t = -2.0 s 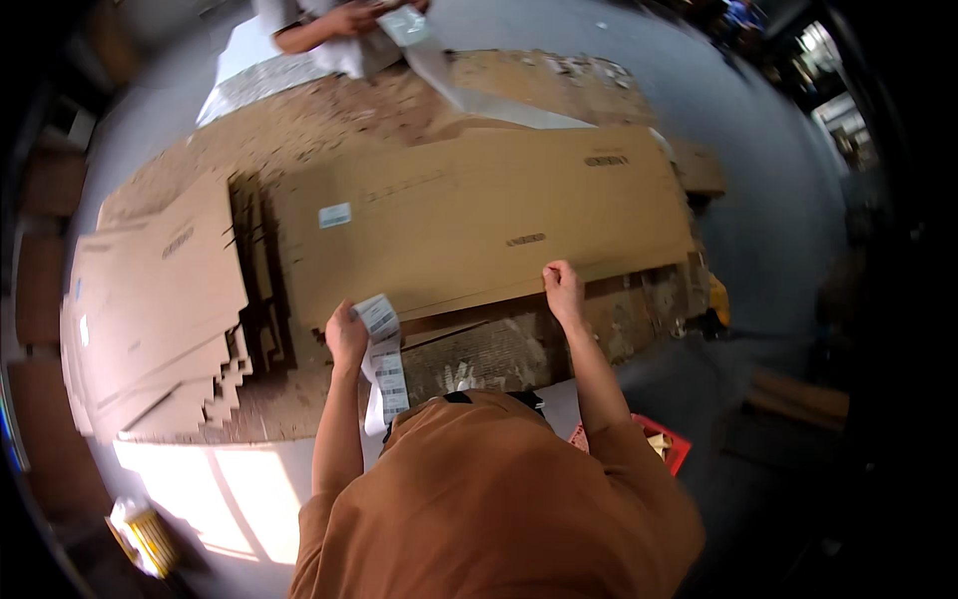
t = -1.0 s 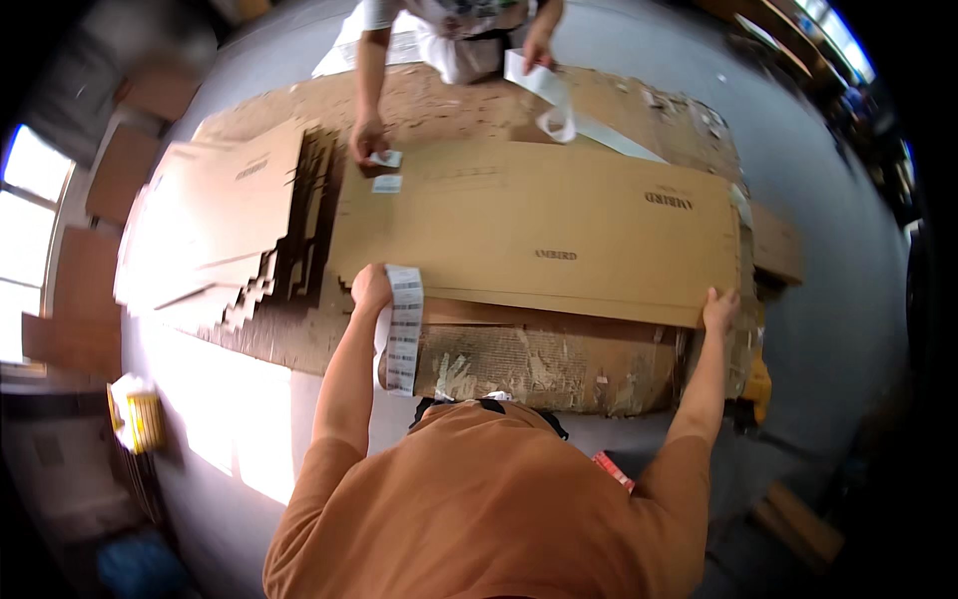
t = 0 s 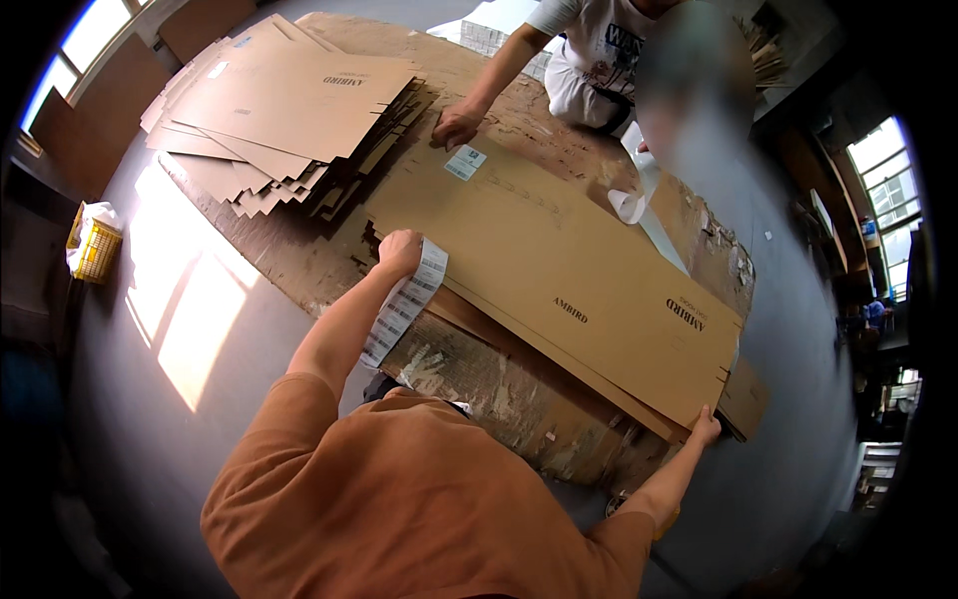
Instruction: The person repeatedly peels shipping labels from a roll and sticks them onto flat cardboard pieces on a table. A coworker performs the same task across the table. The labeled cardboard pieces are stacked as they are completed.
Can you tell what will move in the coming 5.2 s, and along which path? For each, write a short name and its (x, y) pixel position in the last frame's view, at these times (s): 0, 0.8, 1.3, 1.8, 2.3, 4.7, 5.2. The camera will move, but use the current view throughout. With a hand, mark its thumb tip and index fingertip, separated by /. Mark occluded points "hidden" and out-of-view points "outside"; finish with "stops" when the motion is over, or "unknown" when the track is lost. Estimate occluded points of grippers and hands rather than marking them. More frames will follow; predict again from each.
white barcode label strip: (404, 302) (394, 284) (205, 269) (197, 254) (314, 210) (399, 305) (418, 307)
flat AMBIRD cardboard sheet: (557, 273) (541, 270) (307, 89) (289, 97) stops
flat AMBIRD cardboard sheet: hidden (546, 266) (546, 266) (546, 266) (546, 266) (585, 300) (577, 289)
small white barcode label: hidden hidden hidden hidden (386, 208) (466, 173) (478, 171)
left hand: (413, 246)/(413, 246) (415, 199)/(422, 207) (165, 217)/(164, 200) (168, 227)/(167, 218) (339, 165)/(344, 158) (422, 271)/(425, 267) (433, 274)/(439, 271)
right hand: (705, 401)/(705, 411) (673, 469)/(670, 465) (434, 188)/(444, 186) (346, 160)/(368, 166) (358, 177)/(364, 165) (673, 419)/(689, 429) (708, 432)/(707, 441)

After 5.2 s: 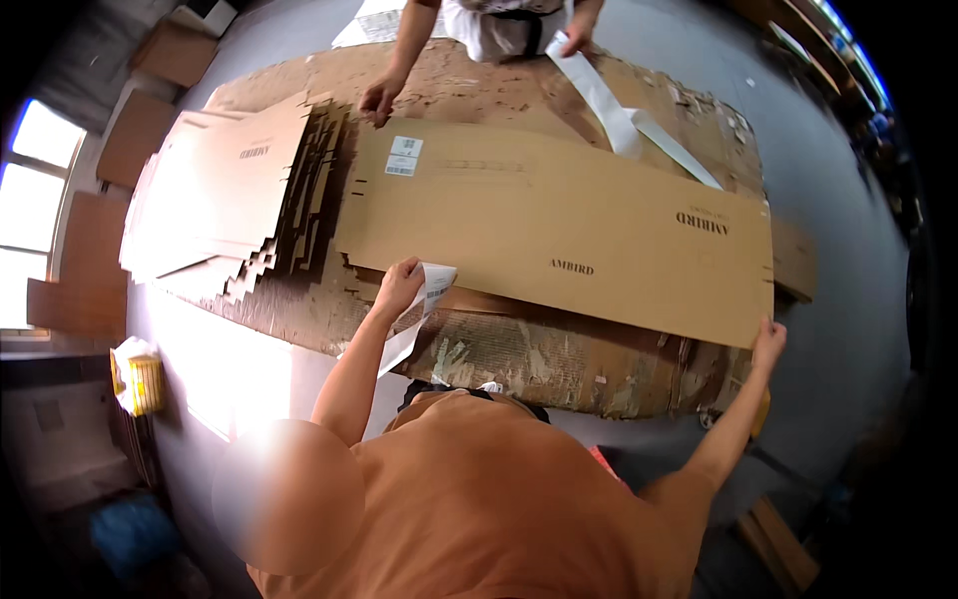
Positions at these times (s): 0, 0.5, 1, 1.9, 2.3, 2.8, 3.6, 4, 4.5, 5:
white barcode label strip: (416, 311) (291, 318) (252, 371) (344, 294) (373, 295) (375, 295) (372, 304) (424, 321) (438, 319) (445, 328)
flat AMBIRD cardboard sheet: (554, 228) (357, 193) (194, 213) (205, 204) stops
flat AMBIRD cardboard sheet: hidden hidden (529, 216) (529, 216) (529, 216) (529, 216) (529, 216) (560, 231) (538, 229) (550, 223)
small white barcode label: (400, 165) (176, 136) (132, 217) (145, 183) stops
small white barcode label: hidden hidden hidden (362, 216) (411, 171) (404, 172) (389, 169) stops
left hand: (414, 276)/(420, 270) (225, 267)/(229, 257) (200, 376)/(195, 366) (353, 234)/(353, 231) (388, 242)/(388, 239) (392, 241)/(381, 248) (375, 247)/(372, 247) (428, 267)/(433, 260) (443, 263)/(442, 257) (449, 285)/(458, 287)
right hand: (756, 309)/(759, 317) (707, 293)/(707, 277) (277, 232)/(283, 236) (388, 207)/(391, 206) (427, 167)/(430, 170) (416, 167)/(425, 167) (556, 251)/(572, 237) (711, 325)/(728, 325) (727, 307)/(740, 314) (785, 297)/(777, 299)

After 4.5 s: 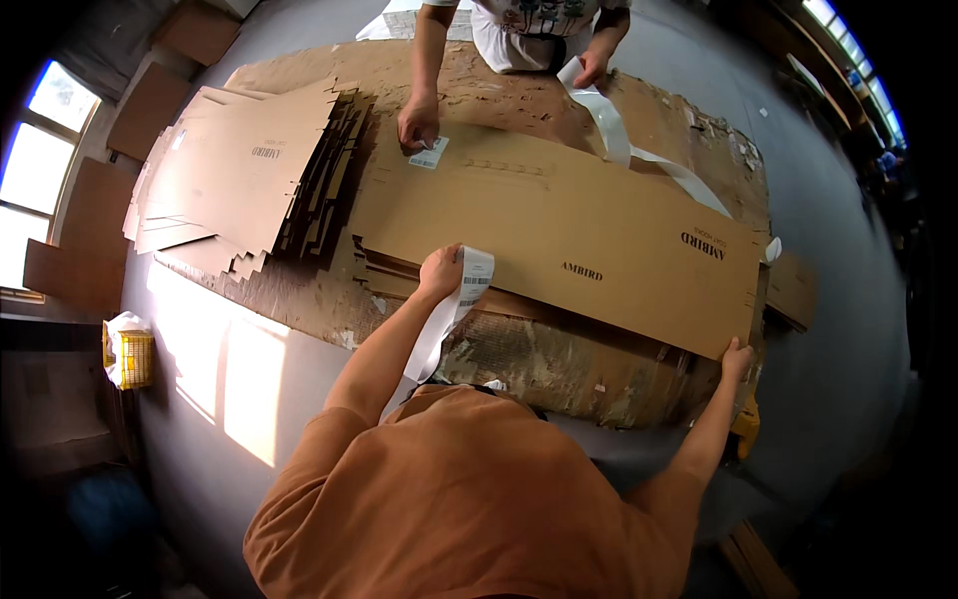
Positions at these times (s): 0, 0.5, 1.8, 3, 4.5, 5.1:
white barcode label strip: (452, 311) (458, 321) (190, 360) (381, 257) (389, 265) (401, 325)
flat AMBIRD cardboard sheet: (561, 237) (573, 233) (231, 168) (213, 184) stops
small white barcode label: (425, 159) (425, 157) (157, 154) (168, 134) (168, 134) hidden
small white barcode label: hidden hidden hidden (416, 193) (427, 141) (427, 141)
left hand: (464, 257)/(463, 251) (468, 278)/(476, 283) (113, 355)/(106, 351) (388, 220)/(394, 217) (374, 229)/(380, 224) (414, 294)/(417, 295)
right hand: (736, 337)/(748, 346) (794, 331)/(786, 333) (293, 213)/(297, 209) (435, 188)/(437, 189) (608, 242)/(625, 242) (720, 338)/(740, 346)

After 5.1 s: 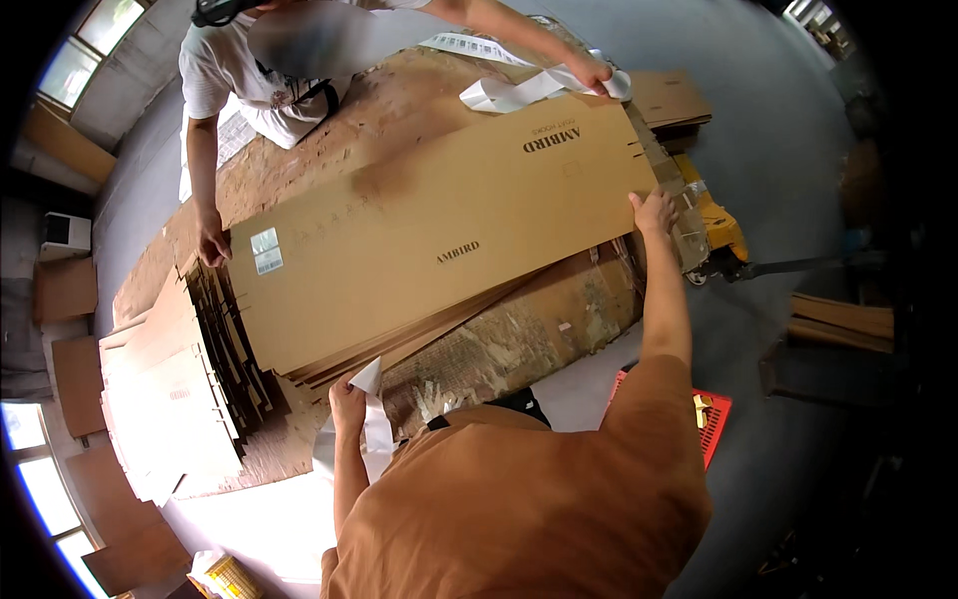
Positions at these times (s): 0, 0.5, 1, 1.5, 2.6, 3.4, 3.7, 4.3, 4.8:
white barcode label strip: (371, 412) (358, 396) (308, 415) (287, 449) (321, 428) (379, 341) (385, 325) (377, 319) (374, 323)
small white barcode label: hidden hidden hidden hidden (277, 439) (287, 314) (283, 259) (287, 258) (280, 263)
left hand: (360, 383)/(364, 380) (355, 369)/(355, 351) (293, 397)/(292, 394) (258, 440)/(254, 432) (302, 402)/(293, 390) (334, 346)/(332, 338) (339, 337)/(338, 329) stops
right hand: (635, 196)/(659, 186) (506, 239)/(506, 214) (311, 387)/(286, 354) (284, 433)/(259, 405) (306, 408)/(286, 376) (329, 279)/(334, 280) (314, 238)/(317, 238) (311, 241)/(315, 238) (311, 240)/(318, 220)

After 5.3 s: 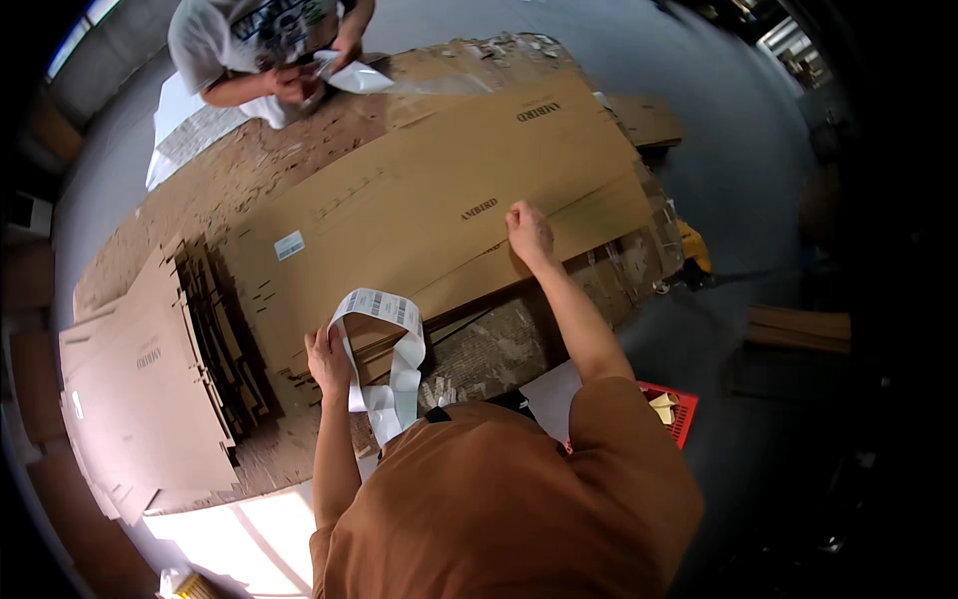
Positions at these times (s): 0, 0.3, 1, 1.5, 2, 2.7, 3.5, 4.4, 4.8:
white barcode label strip: (392, 332) (385, 340) (393, 331) (388, 327) (357, 359) (272, 524) (270, 444) (332, 360) (336, 362)
flat AMBIRD cardboard sheet: (434, 195) (434, 195) (430, 211) (433, 208) (417, 230) (134, 385) (142, 411) stops
small white barcode label: (289, 246) (289, 246) (292, 246) (287, 248) (234, 251) (74, 399) stops
small white barcode label: hidden hidden hidden hidden hidden hidden (240, 421) (298, 253) (294, 256)
left hand: (333, 329)/(330, 320) (333, 331)/(328, 331) (348, 328)/(337, 318) (353, 330)/(360, 333) (318, 325)/(328, 319) (244, 521)/(226, 520) (246, 396)/(239, 404) (315, 342)/(315, 358) (318, 339)/(317, 358)
right hand: (510, 215)/(516, 210) (620, 211)/(633, 203) (619, 156)/(637, 151) (656, 133)/(654, 139) (685, 239)/(678, 232) (206, 374)/(205, 361) (257, 400)/(239, 386) (309, 239)/(313, 240) (307, 245)/(314, 231)

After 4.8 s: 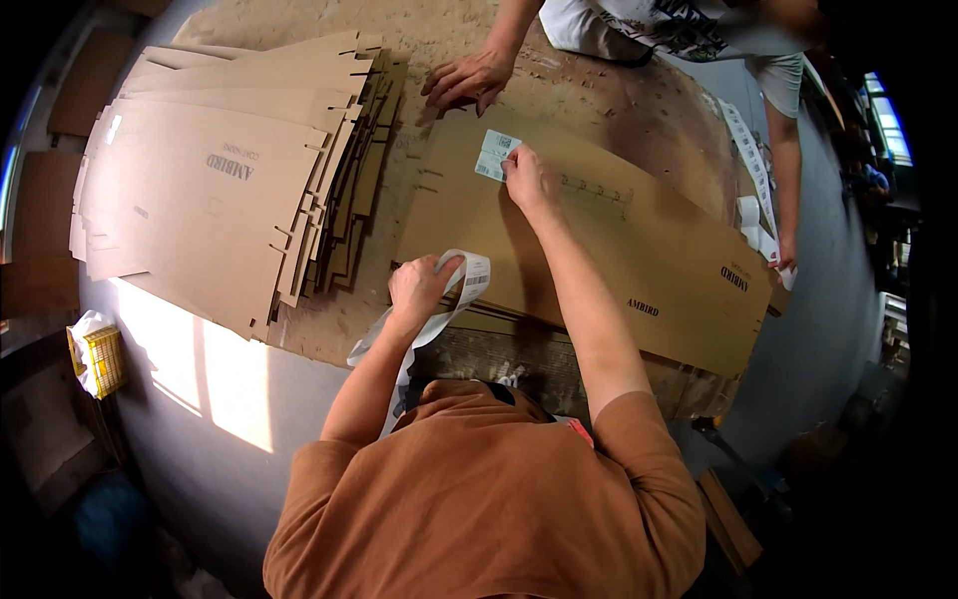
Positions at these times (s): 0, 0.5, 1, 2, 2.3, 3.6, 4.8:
white barcode label strip: (457, 292) (423, 312) (418, 439) (237, 426) (459, 346) (470, 338) (479, 332)
flat AMBIRD cardboard sheet: hidden hidden hidden (600, 250) (600, 250) (600, 250) (639, 273)
small white barcode label: hidden hidden (415, 431) (528, 201) (492, 170) (498, 207) (526, 194)
left hand: (459, 261)/(437, 271) (413, 278)/(411, 277) (413, 400)/(409, 388) (94, 428)/(92, 405) (490, 313)/(486, 315) (465, 296)/(462, 284) (486, 294)/(495, 290)
right hand: (505, 162)/(520, 156) (463, 289)/(455, 252) (449, 408)/(430, 390) (554, 196)/(549, 197) (510, 164)/(509, 168) (513, 320)/(506, 288) (722, 349)/(730, 352)

